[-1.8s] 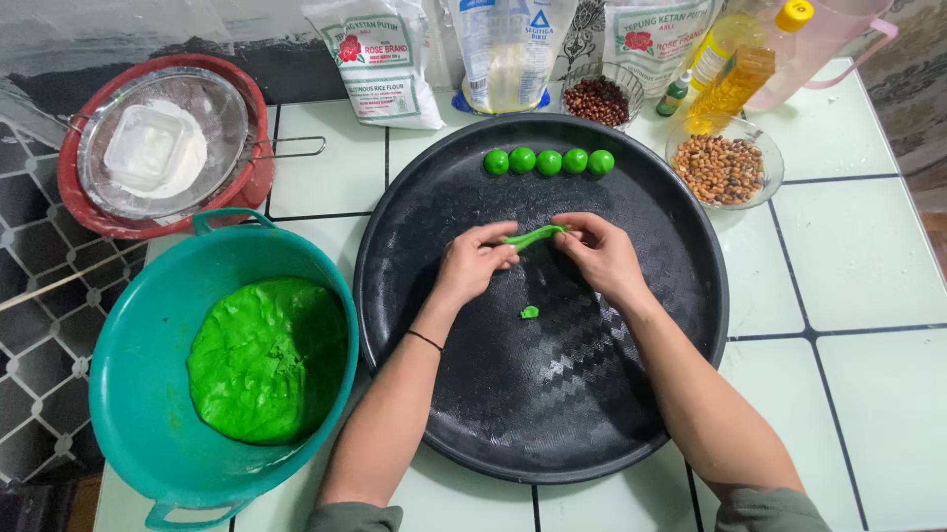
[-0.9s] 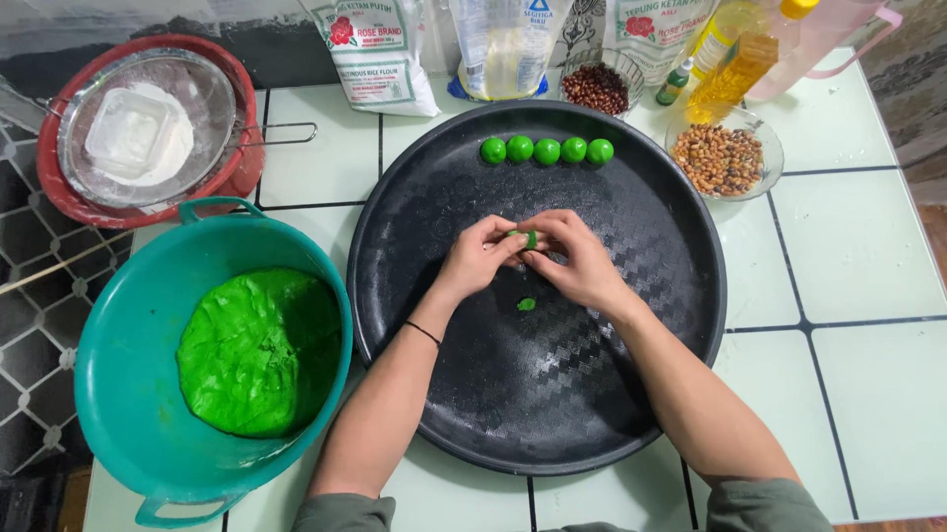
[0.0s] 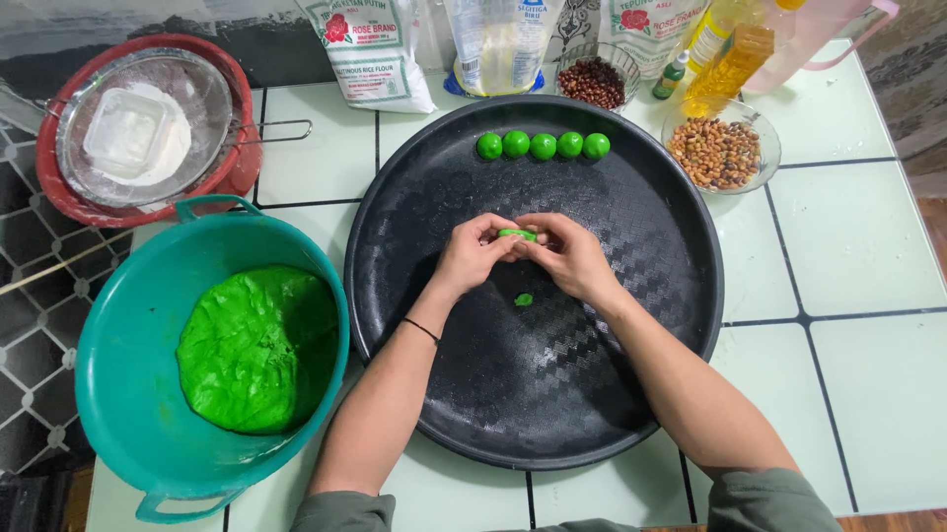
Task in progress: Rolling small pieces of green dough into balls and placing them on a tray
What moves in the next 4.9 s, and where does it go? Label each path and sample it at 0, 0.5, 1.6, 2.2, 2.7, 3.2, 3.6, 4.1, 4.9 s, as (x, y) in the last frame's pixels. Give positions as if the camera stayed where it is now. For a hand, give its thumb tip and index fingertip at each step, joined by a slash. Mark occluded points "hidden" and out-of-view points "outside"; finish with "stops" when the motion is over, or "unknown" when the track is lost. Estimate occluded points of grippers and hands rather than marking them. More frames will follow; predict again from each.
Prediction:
small piece of green dough: (518, 235) (530, 219) (520, 229) (521, 234) (527, 227) (521, 236) (525, 245) (524, 238) (521, 232)
right hand: (519, 246)/(519, 218) (550, 217)/(549, 194) (530, 237)/(526, 216) (536, 238)/(525, 211) (554, 221)/(550, 207) (529, 238)/(522, 223) (528, 248)/(522, 228) (530, 241)/(526, 225) (522, 256)/(520, 217)

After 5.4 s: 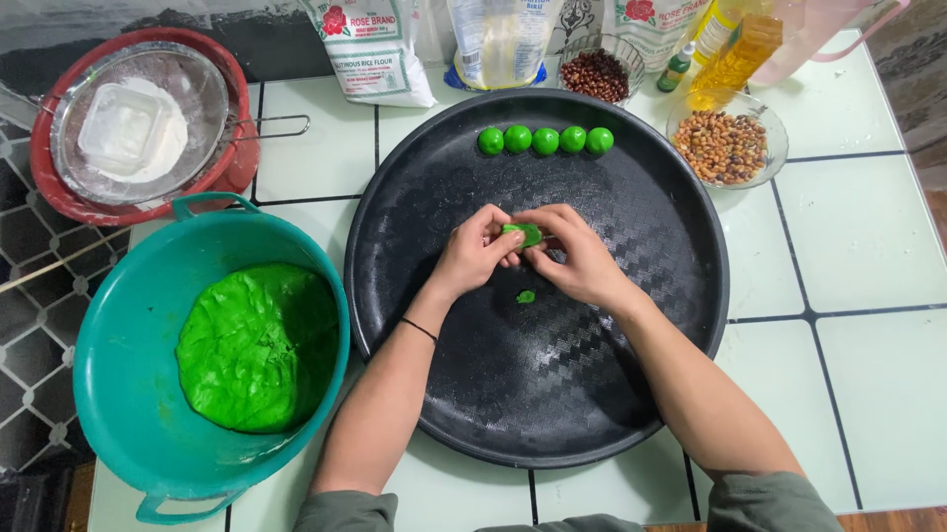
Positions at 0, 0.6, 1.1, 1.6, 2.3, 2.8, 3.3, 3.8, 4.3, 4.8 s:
small piece of green dough: (524, 233) (532, 228) (526, 218) (523, 227) (517, 234) (527, 230) (527, 214) (527, 231) stops
left hand: (519, 236)/(516, 224) (522, 236)/(522, 222) (507, 226)/(508, 212) (526, 243)/(519, 215) (516, 236)/(511, 224) (520, 239)/(522, 223) (507, 225)/(506, 204) (523, 236)/(520, 210) (522, 226)/(520, 216) (522, 237)/(517, 226)
right hand: (526, 253)/(518, 216) (532, 237)/(531, 222) (553, 215)/(553, 203) (535, 239)/(525, 213) (518, 254)/(513, 213) (532, 235)/(530, 220) (555, 216)/(550, 198) (526, 246)/(526, 216) (529, 242)/(526, 220) (522, 252)/(514, 223)

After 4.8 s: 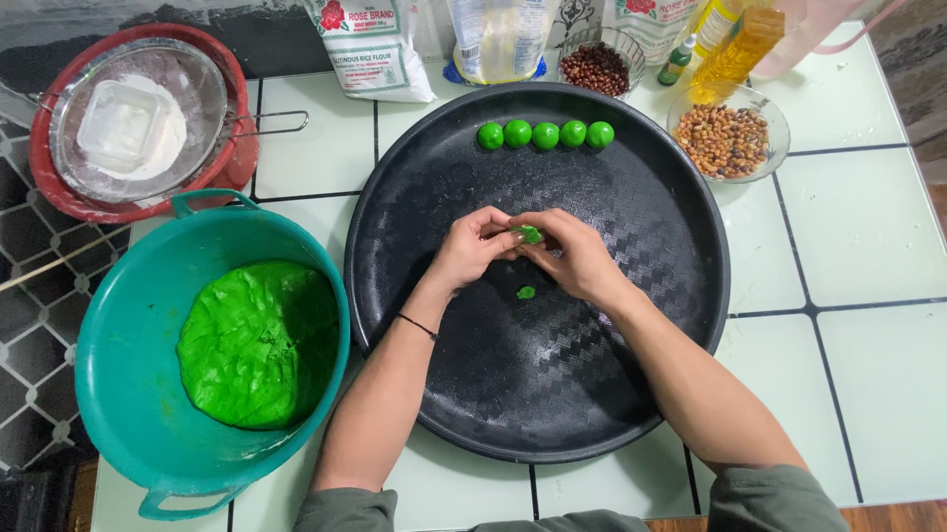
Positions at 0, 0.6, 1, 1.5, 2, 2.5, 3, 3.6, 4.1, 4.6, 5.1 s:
small piece of green dough: (528, 233) (529, 231) (528, 213) (519, 231) (523, 228) (532, 211) (524, 233) (521, 232) (527, 208) (520, 230) (531, 228)
left hand: (521, 235)/(517, 224) (519, 233)/(516, 222) (501, 219)/(498, 200) (522, 236)/(516, 214) (524, 236)/(521, 224) (508, 232)/(505, 191) (522, 233)/(515, 223) (524, 237)/(520, 228) (501, 217)/(501, 198) (524, 238)/(519, 210) (528, 239)/(525, 218)
right hand: (521, 249)/(513, 221) (531, 234)/(523, 221) (558, 216)/(558, 200) (521, 250)/(518, 216) (530, 236)/(527, 218) (561, 212)/(561, 189) (523, 255)/(522, 212) (527, 247)/(524, 221) (560, 211)/(561, 195) (528, 253)/(521, 215) (530, 239)/(528, 215)

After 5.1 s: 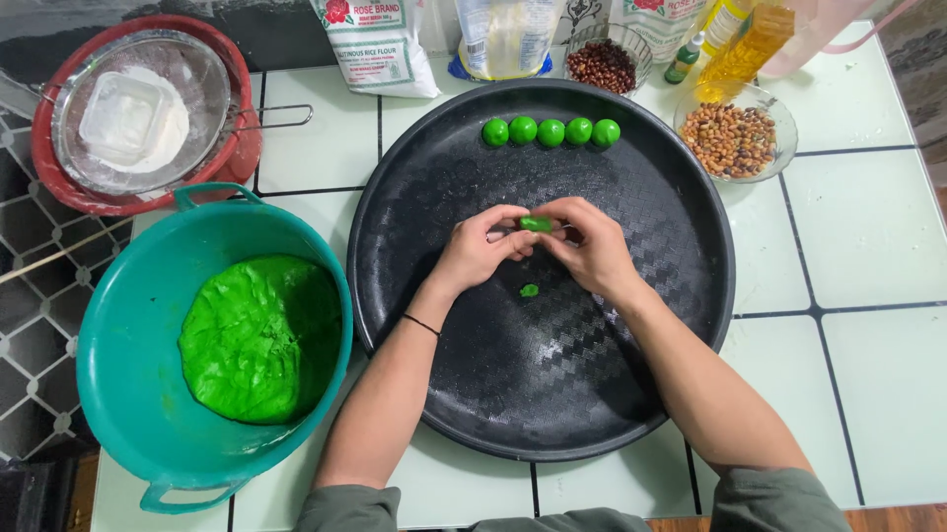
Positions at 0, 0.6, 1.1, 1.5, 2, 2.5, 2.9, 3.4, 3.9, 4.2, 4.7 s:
small piece of green dough: (536, 225) (537, 216) (537, 210) (529, 227) (525, 226) (532, 212) (540, 205) (529, 229) (533, 230) (531, 211) (536, 209)
left hand: (532, 235)/(530, 214) (523, 223)/(523, 212) (530, 235)/(525, 194) (528, 230)/(522, 221) (526, 229)/(522, 217) (516, 221)/(517, 206) (525, 227)/(520, 190) (519, 216)/(519, 221) (528, 231)/(523, 221) (515, 219)/(513, 207) (525, 231)/(521, 196)
right hand: (534, 236)/(532, 211) (550, 222)/(550, 205) (557, 217)/(554, 194) (532, 244)/(531, 211) (529, 241)/(523, 204) (558, 215)/(557, 199) (570, 205)/(566, 178) (532, 241)/(530, 211) (526, 245)/(523, 217) (556, 217)/(550, 201) (556, 222)/(557, 192)

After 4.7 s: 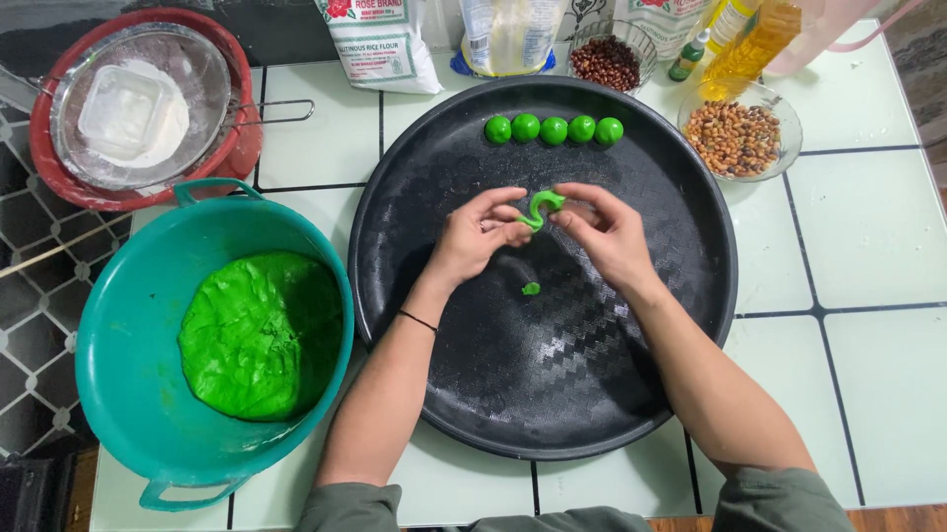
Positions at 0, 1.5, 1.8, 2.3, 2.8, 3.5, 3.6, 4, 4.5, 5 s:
small piece of green dough: (539, 207) (534, 221) (533, 204) (529, 229) (531, 226) (545, 249) (547, 241) (543, 206) (535, 205) (525, 212)
left hand: (528, 229)/(524, 193) (524, 223)/(527, 212) (509, 211)/(507, 193) (523, 220)/(512, 210) (539, 238)/(529, 224) (534, 238)/(531, 256) (538, 232)/(532, 245) (532, 202)/(526, 200) (520, 218)/(522, 200) (527, 218)/(525, 200)
right hand: (559, 220)/(560, 190) (545, 227)/(541, 213) (563, 213)/(563, 197) (527, 242)/(524, 210) (541, 242)/(527, 213) (535, 266)/(534, 243) (537, 254)/(535, 233) (530, 225)/(530, 185) (555, 205)/(552, 191) (528, 232)/(518, 202)

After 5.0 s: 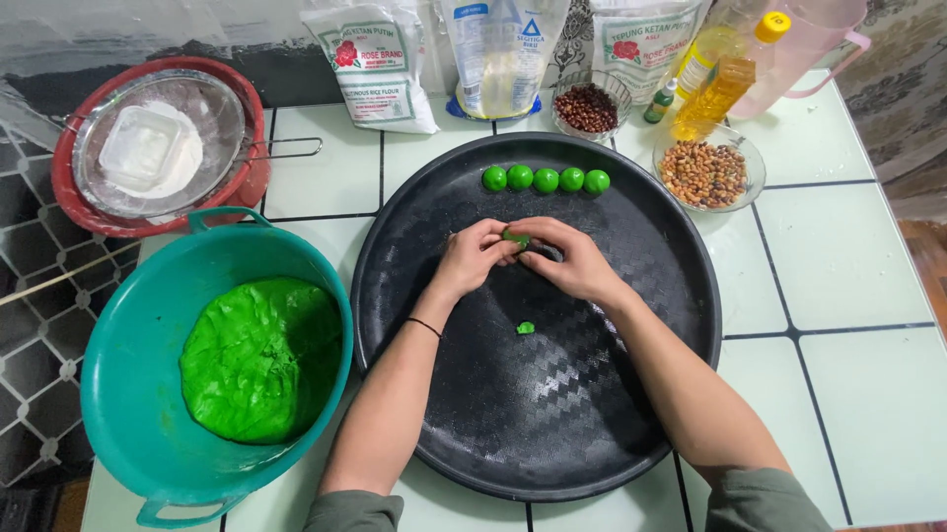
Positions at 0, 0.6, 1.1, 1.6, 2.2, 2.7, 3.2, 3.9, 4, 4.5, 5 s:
left hand: (519, 245)/(517, 228) (517, 244)/(515, 235) (507, 243)/(507, 212) (524, 246)/(516, 228) (518, 240)/(514, 230) (500, 236)/(500, 217) (517, 234)/(512, 235) (507, 236)/(504, 221) (511, 243)/(511, 224) (516, 236)/(509, 235) (512, 244)/(513, 232)
right hand: (519, 256)/(509, 228) (523, 249)/(520, 232) (552, 223)/(552, 208) (515, 259)/(510, 233) (518, 252)/(517, 231) (550, 225)/(551, 209) (518, 256)/(517, 230) (549, 230)/(546, 214) (559, 221)/(560, 207) (517, 257)/(514, 230) (524, 253)/(523, 234)

